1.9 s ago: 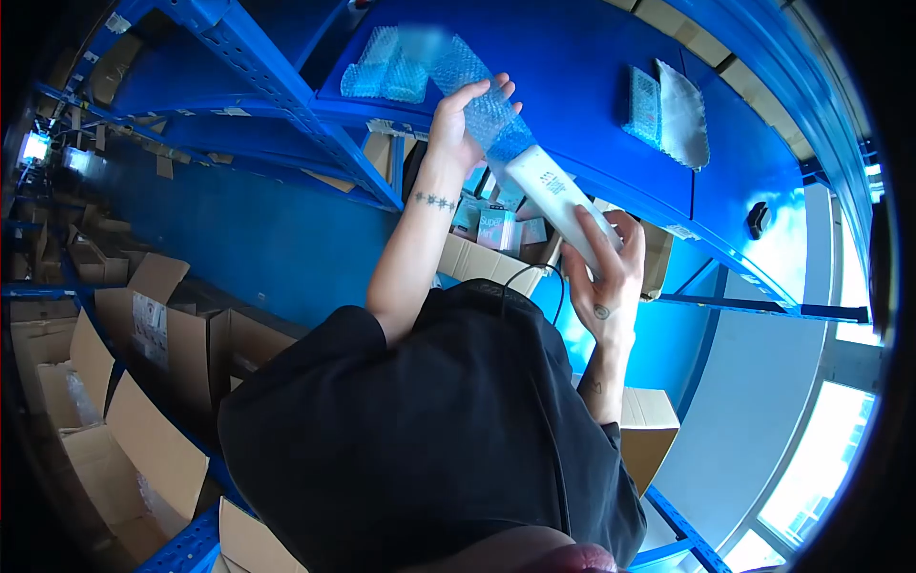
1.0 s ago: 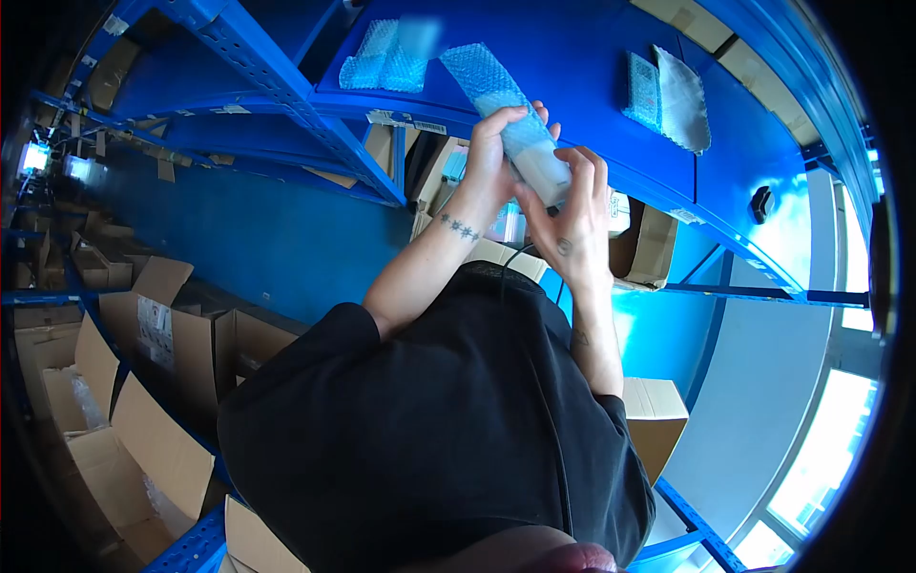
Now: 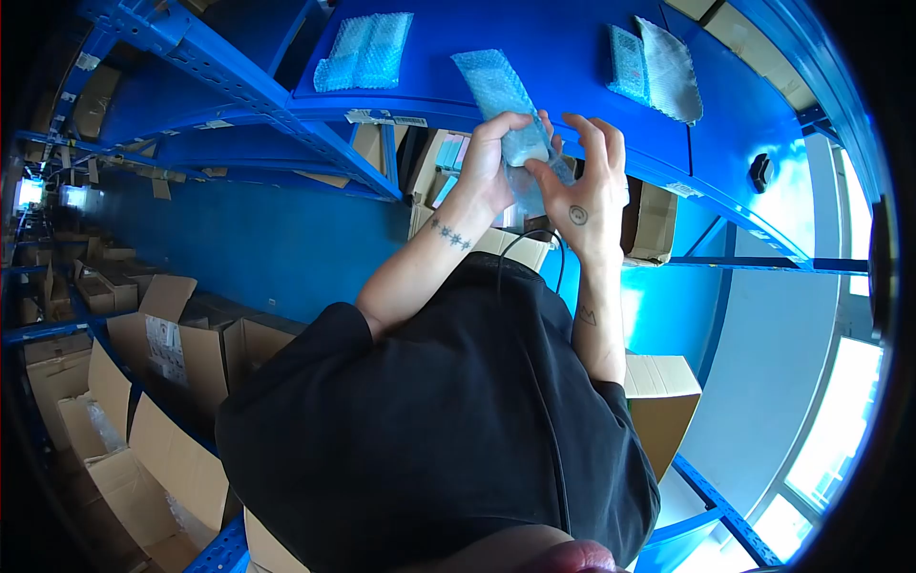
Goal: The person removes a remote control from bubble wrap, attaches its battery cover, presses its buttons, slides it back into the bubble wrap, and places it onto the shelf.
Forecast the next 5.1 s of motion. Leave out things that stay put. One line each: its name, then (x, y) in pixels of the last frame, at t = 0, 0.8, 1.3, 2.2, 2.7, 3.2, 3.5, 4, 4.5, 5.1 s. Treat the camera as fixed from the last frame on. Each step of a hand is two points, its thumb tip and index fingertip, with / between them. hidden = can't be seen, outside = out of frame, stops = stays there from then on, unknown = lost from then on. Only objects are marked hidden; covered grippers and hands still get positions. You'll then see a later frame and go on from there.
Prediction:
white remote control: (510, 115) (510, 90) (497, 93) (496, 95) (497, 90) (499, 89) (499, 88) (500, 87) stops
bubble wrap sleeve: (507, 115) (510, 121) (492, 125) (496, 103) (497, 95) (499, 90) (499, 89) (500, 87) stops
left hand: (526, 121)/(537, 115) (512, 106)/(534, 117) (468, 175)/(481, 158) (472, 156)/(474, 147) (473, 120)/(468, 119) (476, 106)/(469, 115) (476, 101)/(467, 113) (474, 101)/(468, 113) (473, 99)/(467, 109) (500, 120)/(507, 110)
right hand: (545, 162)/(567, 121) (567, 166)/(570, 131) (513, 167)/(509, 152) (521, 167)/(518, 157) (521, 137)/(522, 134) (520, 118)/(522, 127) (521, 114)/(522, 125) (520, 115)/(522, 124) (521, 121)/(509, 94) (525, 108)/(521, 89)

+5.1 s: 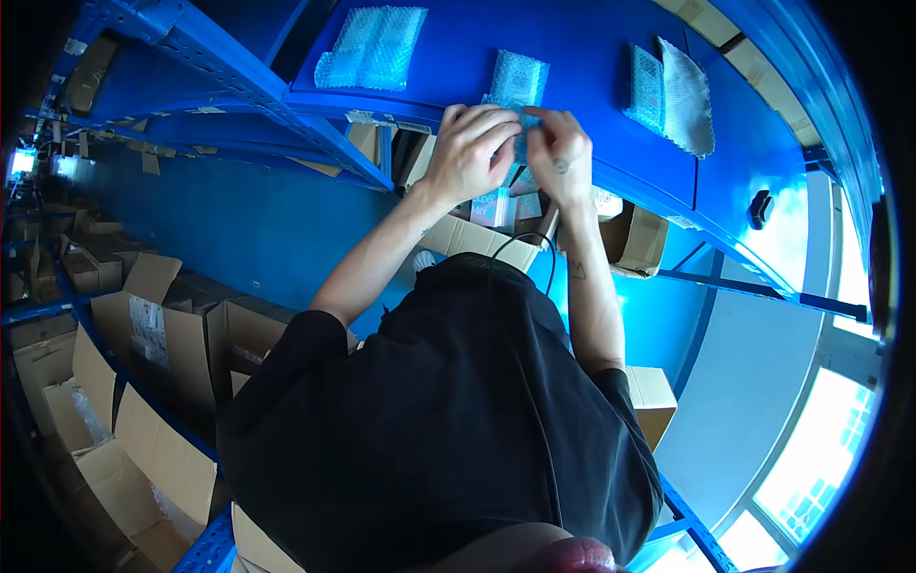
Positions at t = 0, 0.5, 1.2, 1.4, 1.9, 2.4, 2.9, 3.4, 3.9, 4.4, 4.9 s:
right hand: (538, 129)/(536, 108) (521, 85)/(519, 90) (521, 85)/(527, 84) (519, 88)/(527, 79) (509, 97)/(526, 58) (515, 74)/(541, 52) (508, 97)/(524, 51) (510, 83)/(532, 56) (509, 100)/(531, 60) (511, 90)/(534, 56) (513, 79)/(543, 61)

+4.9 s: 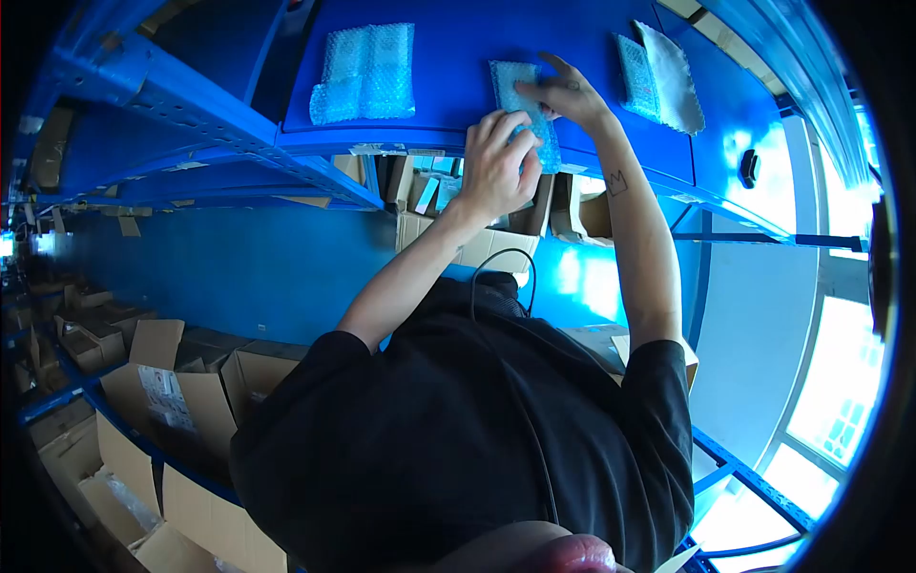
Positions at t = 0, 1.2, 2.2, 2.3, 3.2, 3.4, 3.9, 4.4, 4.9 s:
white remote control: (522, 107) (525, 109) (524, 106) (524, 104) (521, 106) (522, 107) (525, 108) (524, 77) (571, 51)
bubble wrap sleeve: (522, 107) (525, 109) (524, 106) (524, 104) (521, 106) (522, 107) (525, 108) (524, 77) (571, 51)
left hand: (531, 155)/(536, 148) (532, 153)/(536, 146) (531, 153)/(535, 144) (529, 154)/(534, 145) (529, 151)/(534, 141) (529, 152)/(534, 142) (539, 141)/(525, 103) (557, 114)/(519, 69) (578, 43)/(573, 40)
right hand: (518, 90)/(538, 64) (518, 97)/(550, 55) (514, 84)/(548, 58) (517, 91)/(547, 55) (520, 100)/(540, 55) (514, 83)/(540, 56) (593, 110)/(585, 105) (633, 161)/(624, 151) (683, 169)/(678, 159)

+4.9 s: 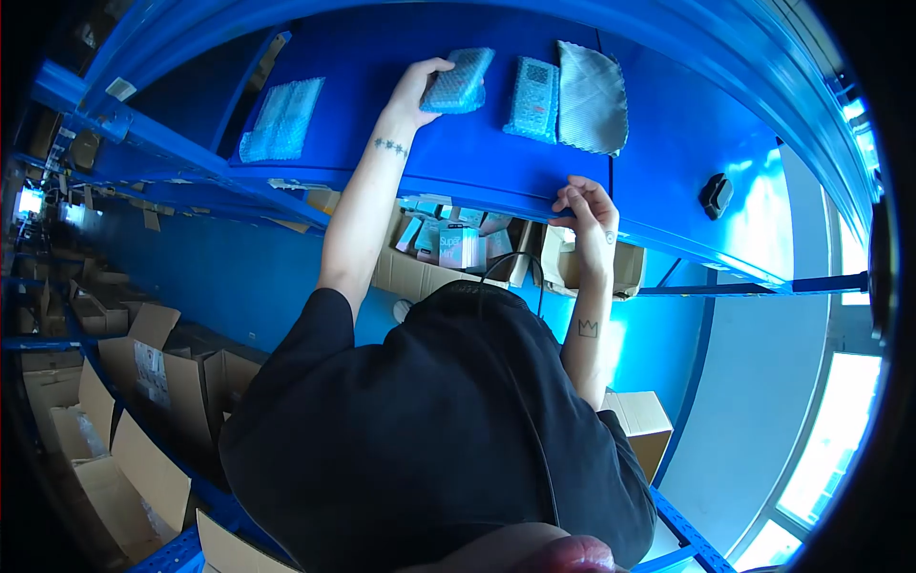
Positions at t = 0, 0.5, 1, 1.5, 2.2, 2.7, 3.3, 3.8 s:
white remote control: (458, 82) (487, 83) (493, 82) (498, 86) (488, 87) stops
bubble wrap sleeve: (458, 82) (487, 83) (493, 82) (498, 86) (488, 87) stops
white remote control: (295, 117) (295, 117) (295, 117) (295, 117) (295, 117) (295, 119) (335, 198) (340, 219)
bubble wrap sleeve: (295, 119) (295, 119) (295, 119) (295, 119) (295, 119) (295, 119) (335, 211) (318, 241)
left hand: (454, 73)/(463, 71) (484, 68)/(488, 71) (497, 94)/(493, 72) (506, 93)/(504, 72) (254, 178)/(252, 159) (263, 250)/(264, 237) (317, 201)/(349, 192) (319, 193)/(353, 195)
right hand: (572, 190)/(569, 179) (570, 191)/(565, 181) (551, 150)/(555, 121) (539, 137)/(536, 112) (516, 133)/(517, 109) (285, 134)/(303, 113) (328, 244)/(334, 225) (297, 315)/(303, 303)

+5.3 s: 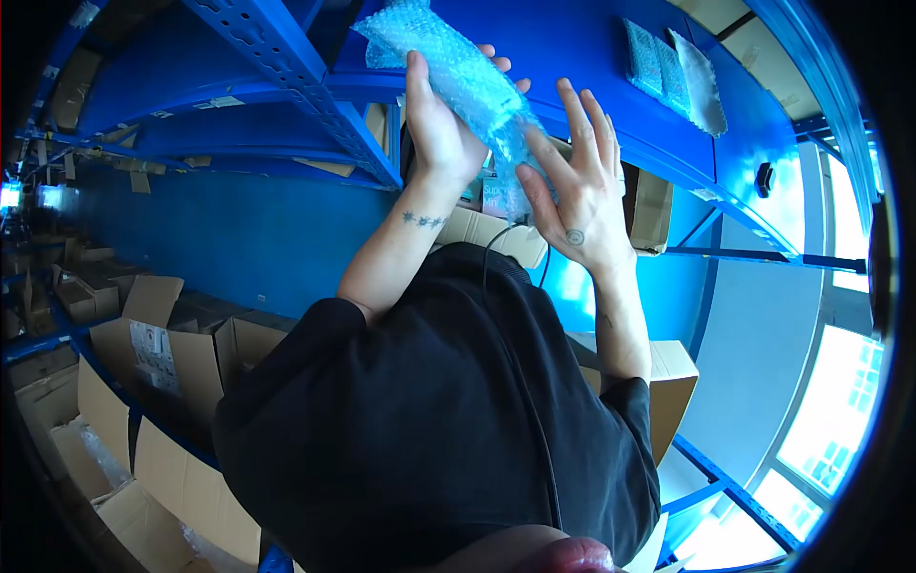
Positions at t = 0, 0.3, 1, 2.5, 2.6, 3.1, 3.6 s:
white remote control: (461, 79) (456, 68) (493, 72) (640, 155) (629, 160) (624, 167) (608, 176)
bubble wrap sleeve: (467, 87) (463, 77) (504, 82) (580, 51) stops
white battery cover: hidden hidden hidden hidden hidden (631, 203) (608, 209)
left hand: (410, 59)/(465, 36) (404, 52)/(462, 27) (462, 51)/(523, 54) (595, 133)/(598, 119) (588, 144)/(604, 133) (616, 147)/(641, 137) (606, 162)/(615, 160)
right hand: (528, 171)/(523, 141) (522, 158)/(520, 136) (543, 135)/(547, 118) (690, 205)/(676, 180) (680, 201)/(668, 176) (625, 236)/(638, 211) (618, 235)/(621, 218)

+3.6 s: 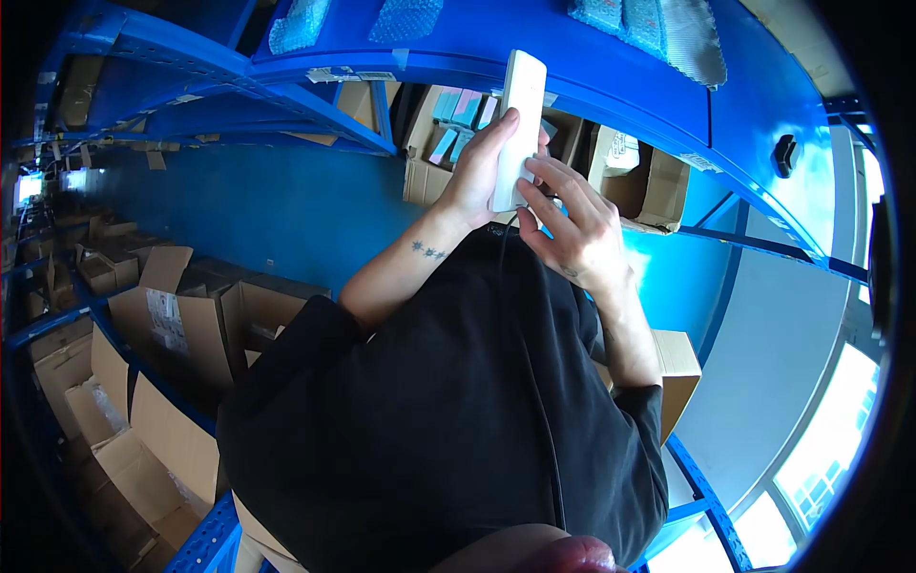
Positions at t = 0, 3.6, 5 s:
white remote control: (518, 132) (491, 129) (505, 136)
white battery cover: (515, 175) (581, 169) (593, 178)
left hand: (507, 114)/(539, 112) (487, 169)/(494, 98) (506, 169)/(510, 104)
right hand: (530, 207)/(526, 185) (604, 182)/(597, 174) (614, 192)/(607, 184)

